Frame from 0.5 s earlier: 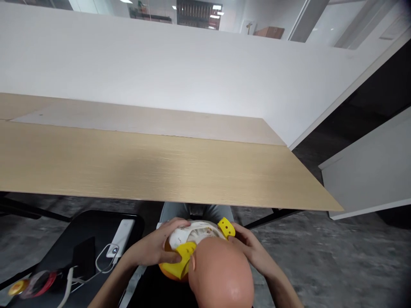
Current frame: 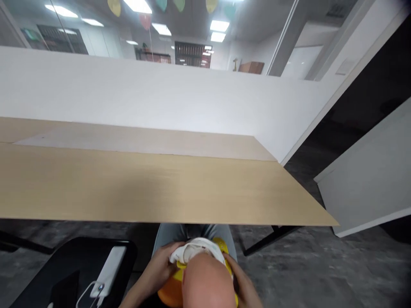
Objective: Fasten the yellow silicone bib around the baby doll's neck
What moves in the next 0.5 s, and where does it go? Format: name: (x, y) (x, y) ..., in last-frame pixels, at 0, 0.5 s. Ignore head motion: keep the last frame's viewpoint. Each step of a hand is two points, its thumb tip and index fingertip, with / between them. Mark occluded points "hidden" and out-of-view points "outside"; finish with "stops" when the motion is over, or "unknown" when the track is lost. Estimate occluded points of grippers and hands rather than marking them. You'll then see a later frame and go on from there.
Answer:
baby doll in white pajamas: (203, 272) (211, 237)
yellow silicone bib with orange pocket: (176, 284) (182, 248)
left hand: (181, 262)/(192, 250) (188, 238)/(196, 228)

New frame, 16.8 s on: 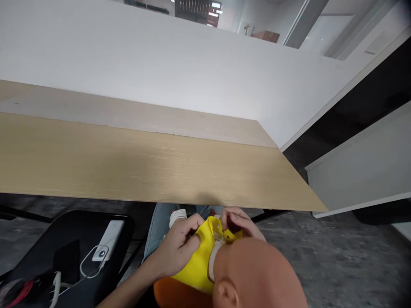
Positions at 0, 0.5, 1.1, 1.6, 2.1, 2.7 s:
baby doll in white pajamas: (234, 274) (222, 276) (220, 275) (215, 266) (213, 260) (208, 237)
yellow silicone bib with orange pocket: (195, 267) (192, 270) (187, 265) (178, 261) (178, 264) (171, 243)
left hand: (201, 235)/(201, 242) (197, 241)/(200, 244) (195, 239)/(191, 241) (186, 236)/(185, 235) (182, 265)/(190, 233) (184, 228)/(184, 224)

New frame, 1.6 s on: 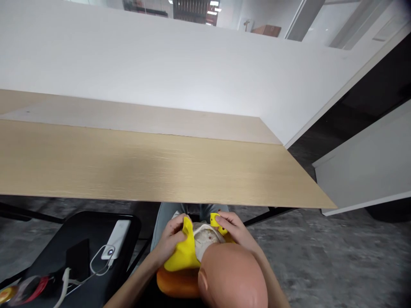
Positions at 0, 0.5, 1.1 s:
baby doll in white pajamas: (218, 264) (217, 258) (211, 235)
yellow silicone bib with orange pocket: (182, 258) (182, 262) (174, 241)
left hand: (189, 234)/(188, 233) (186, 262)/(193, 232) (187, 226)/(187, 223)
right hand: (216, 216)/(219, 227) (238, 244)/(232, 238) (234, 232)/(230, 224)

